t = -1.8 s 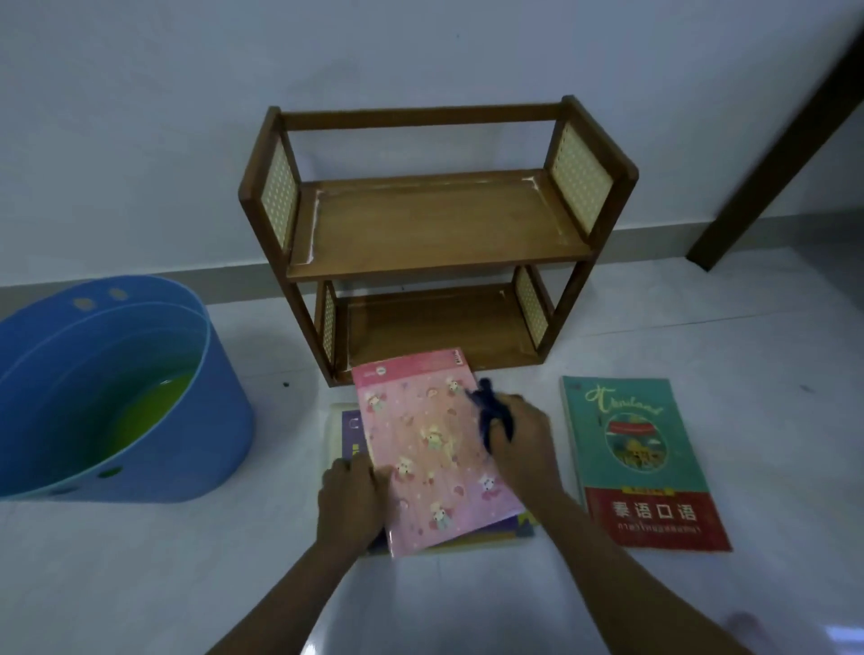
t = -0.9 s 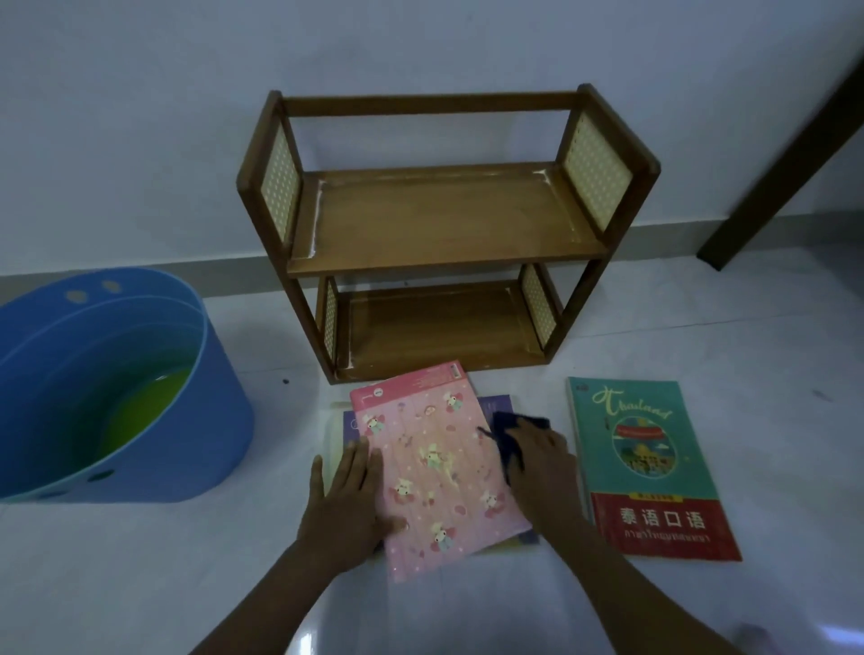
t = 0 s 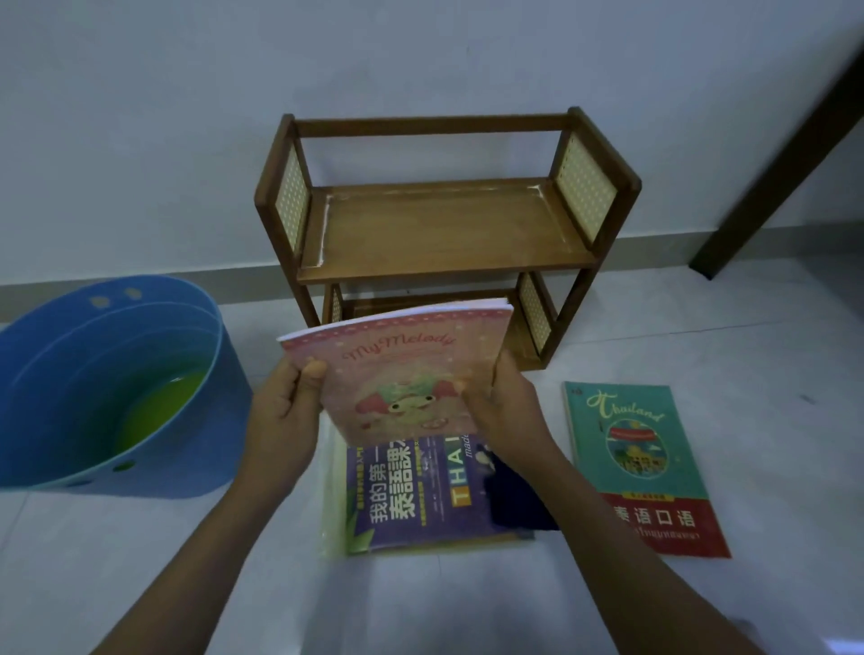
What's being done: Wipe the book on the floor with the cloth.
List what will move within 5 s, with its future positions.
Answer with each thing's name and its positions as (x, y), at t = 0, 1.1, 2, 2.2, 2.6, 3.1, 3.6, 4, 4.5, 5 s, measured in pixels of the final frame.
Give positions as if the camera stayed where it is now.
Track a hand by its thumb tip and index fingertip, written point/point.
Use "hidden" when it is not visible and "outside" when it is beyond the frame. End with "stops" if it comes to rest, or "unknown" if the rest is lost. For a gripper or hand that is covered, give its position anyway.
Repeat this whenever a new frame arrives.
pink cartoon notebook: (402, 378) (636, 460) (630, 468) stops
dark blue cloth: (518, 497) (518, 497) (504, 467) (415, 487) (369, 478) (379, 487) (541, 476) (537, 508) (550, 506) (550, 506)
purple Thai textbook: (432, 486) (432, 486) (432, 486) (432, 486) (432, 486) (432, 486) (439, 469) (435, 466) (446, 405) (436, 474)
left hand: (315, 360)/(341, 357) (595, 423)/(615, 432) (392, 532)/(353, 443) (391, 533)/(352, 444) (389, 540)/(352, 445) (391, 538)/(349, 446) (398, 566)/(416, 496) (384, 526)/(431, 485) (399, 385)/(423, 364) (386, 510)/(364, 506)
right hand: (460, 377)/(465, 349) (670, 451)/(681, 434) (476, 521)/(471, 470) (412, 547)/(389, 509) (360, 526)/(351, 470) (373, 546)/(352, 519) (537, 473)/(539, 468) (539, 504)/(534, 484) (527, 429)/(525, 418) (486, 450)/(487, 439)

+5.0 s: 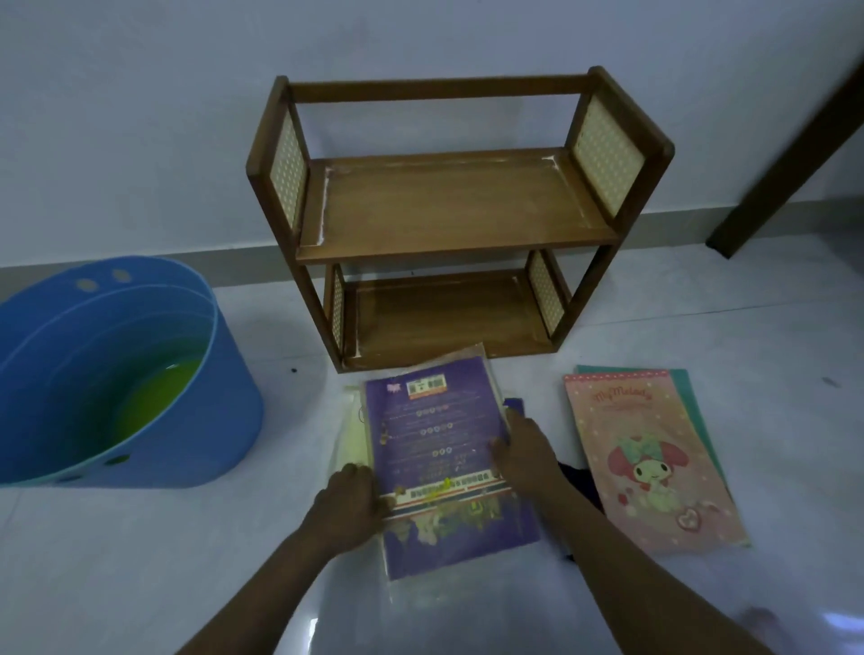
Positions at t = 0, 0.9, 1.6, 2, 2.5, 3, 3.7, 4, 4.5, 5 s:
dark blue cloth: (581, 489) (407, 513) (419, 442) (555, 468) (580, 554) (580, 554) (580, 554) (580, 554) (570, 535) (522, 435)
purple Thai textbook: (445, 462) (446, 466) (450, 464) (447, 464) (471, 455) (441, 380) (617, 451) (638, 454) stops
left hand: (394, 499)/(371, 495) (399, 521)/(377, 438) (403, 531)/(375, 424) (392, 556)/(402, 453) (425, 468)/(444, 456) (356, 364)/(366, 359) (572, 436)/(560, 435) (607, 465)/(605, 462) (447, 456)/(410, 399) (394, 526)/(338, 442)
right hand: (497, 436)/(498, 425) (412, 562)/(402, 529) (417, 498)/(410, 456) (547, 499)/(553, 484) (569, 476)/(552, 442) (501, 407)/(490, 386) (691, 431)/(695, 407) (682, 431)/(699, 413) (567, 524)/(578, 473) (522, 470)/(527, 437)

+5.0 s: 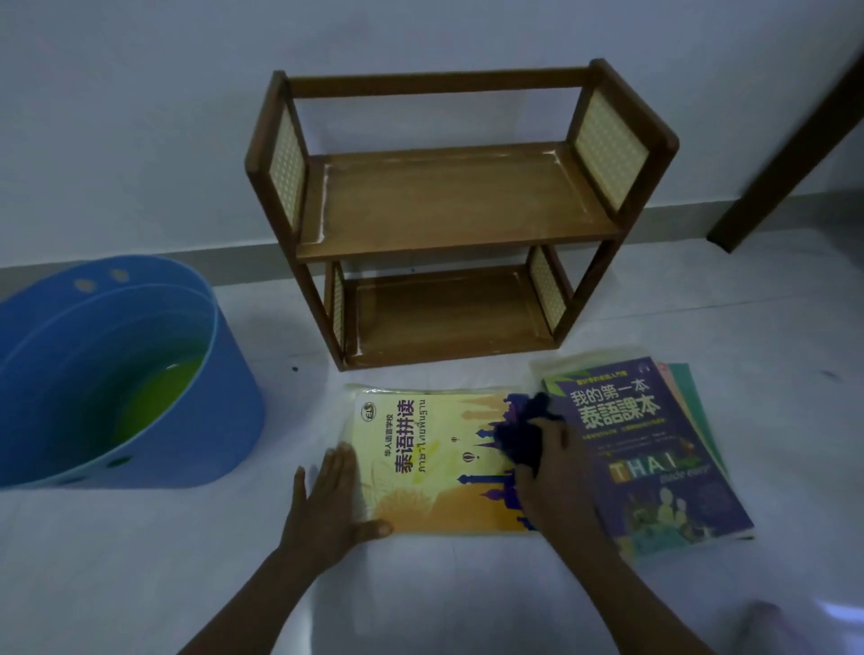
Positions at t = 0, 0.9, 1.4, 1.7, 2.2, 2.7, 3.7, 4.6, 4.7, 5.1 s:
dark blue cloth: (527, 432) (529, 426) (571, 511) (572, 540) (551, 555) (540, 529) (405, 427) (562, 540) (568, 550) (565, 554)
yellow Thai textbook: (445, 459) (445, 459) (445, 459) (450, 449) (448, 436) (434, 466) (433, 463) (435, 462) (439, 459) (448, 365)
left hand: (398, 524)/(341, 441) (402, 515)/(345, 482) (425, 580)/(406, 481) (419, 498)/(409, 482) (375, 439)/(386, 452) (401, 501)/(362, 445) (402, 519)/(364, 430) (385, 525)/(410, 499) (385, 513)/(410, 494) (350, 358)/(371, 344)
right hand: (526, 467)/(530, 433) (517, 486)/(505, 449) (555, 542)/(561, 504) (574, 551)/(564, 518) (493, 406)/(492, 394) (525, 530)/(542, 477) (398, 470)/(393, 438) (548, 548)/(550, 500) (566, 539)/(552, 501) (502, 399)/(512, 362)

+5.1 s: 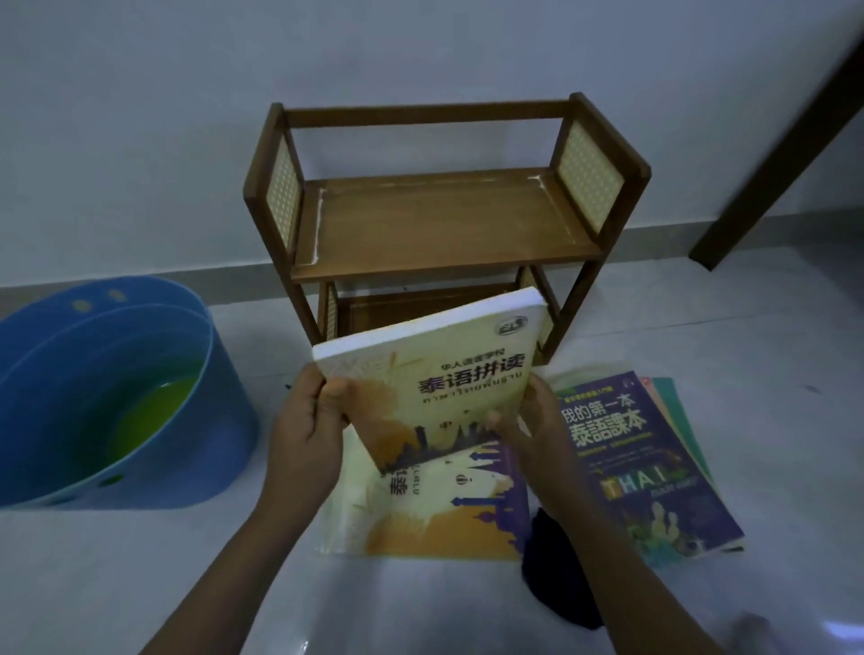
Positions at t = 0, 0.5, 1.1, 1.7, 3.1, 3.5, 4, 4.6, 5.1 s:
dark blue cloth: (558, 574) (558, 574) (558, 574) (541, 501) (550, 509) (529, 530) (529, 530) (533, 477) (364, 550)
yellow Thai textbook: (435, 382) (464, 413) (643, 462) (635, 460) stops
yellow textbook in plastic sleeve: (429, 497) (429, 497) (429, 497) (429, 497) (432, 459) (431, 426) (405, 494) (406, 484) (408, 480)
left hand: (339, 376)/(361, 363) (414, 420)/(407, 403) (595, 450)/(603, 449) (391, 547)/(328, 477) (408, 521)/(415, 501) (360, 409)/(376, 416) (360, 516)/(333, 511) (379, 530)/(346, 452) (371, 522)/(350, 450)
right hand: (489, 415)/(498, 379) (544, 421)/(538, 406) (694, 447)/(687, 418) (539, 518)/(537, 496) (545, 537)/(545, 498) (482, 438)/(469, 426) (502, 487)/(506, 445) (581, 449)/(593, 441) (370, 577)/(368, 568)

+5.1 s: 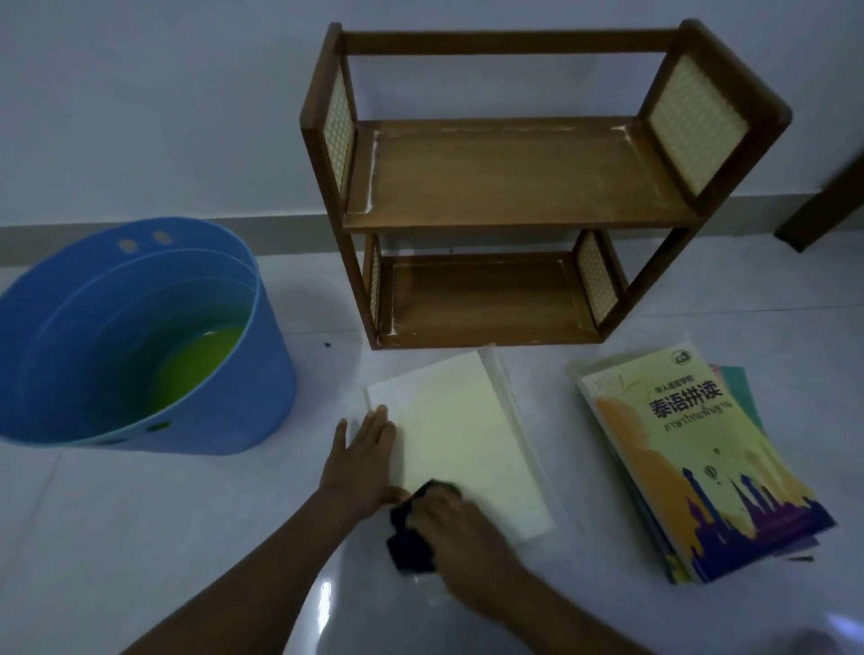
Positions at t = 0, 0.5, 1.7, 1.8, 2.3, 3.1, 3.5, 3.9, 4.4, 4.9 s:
dark blue cloth: (419, 527) (471, 391) (597, 524) stops
yellow textbook in plastic sleeve: (459, 454) (456, 461) (467, 453) (467, 457) (472, 395) (457, 416) (464, 425) (460, 468) (470, 473) (470, 473)
left hand: (410, 488)/(390, 414) (413, 489)/(386, 410) (374, 534)/(404, 511) (376, 527)/(393, 498) (389, 419)/(394, 427) (381, 430)/(382, 433) (394, 401)/(379, 407) (392, 452)/(383, 458) (671, 441)/(604, 422) (660, 435)/(657, 431)
right hand: (408, 544)/(406, 534) (475, 410)/(473, 391) (519, 465)/(529, 465) (517, 460)/(528, 437) (595, 420)/(570, 377) (514, 426)/(514, 405) (519, 398)/(532, 380) (509, 442)/(510, 427) (711, 411)/(748, 381) (710, 406)/(737, 405)

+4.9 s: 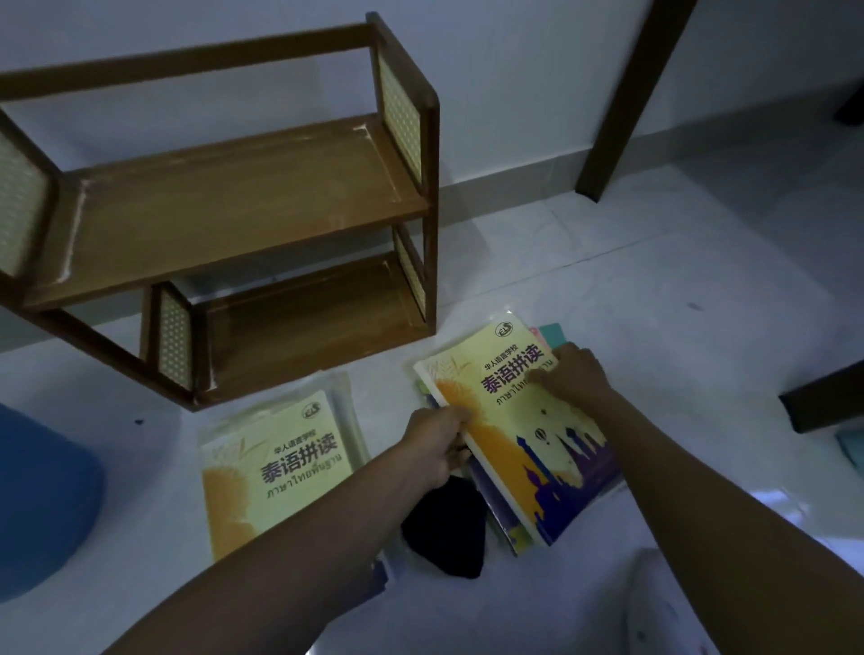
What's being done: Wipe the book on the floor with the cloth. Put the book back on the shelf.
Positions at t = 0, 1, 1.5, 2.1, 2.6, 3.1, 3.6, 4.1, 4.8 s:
yellow Thai textbook: (527, 424) (240, 505) (197, 534) (273, 529) (192, 492) (204, 508) (157, 546) (140, 508) (255, 502)
yellow textbook in plastic sleeve: (290, 497) (290, 497) (290, 497) (290, 497) (194, 351) (218, 396) (204, 412) (186, 366) (268, 442)
left hand: (473, 419)/(473, 415) (165, 509)/(165, 474) (146, 545)/(147, 531) (218, 520)/(219, 515) (138, 491)/(124, 456) (170, 521)/(146, 479) (134, 487)/outside (29, 523)/(52, 450) (180, 530)/(187, 515)
right hand: (524, 373)/(550, 363) (381, 446)/(364, 421) (332, 465)/(321, 443) (333, 486)/(354, 451) (288, 455)/(294, 408) (301, 479)/(310, 440) (309, 486)/(310, 455) (325, 497)/(349, 415) (370, 453)/(371, 459)

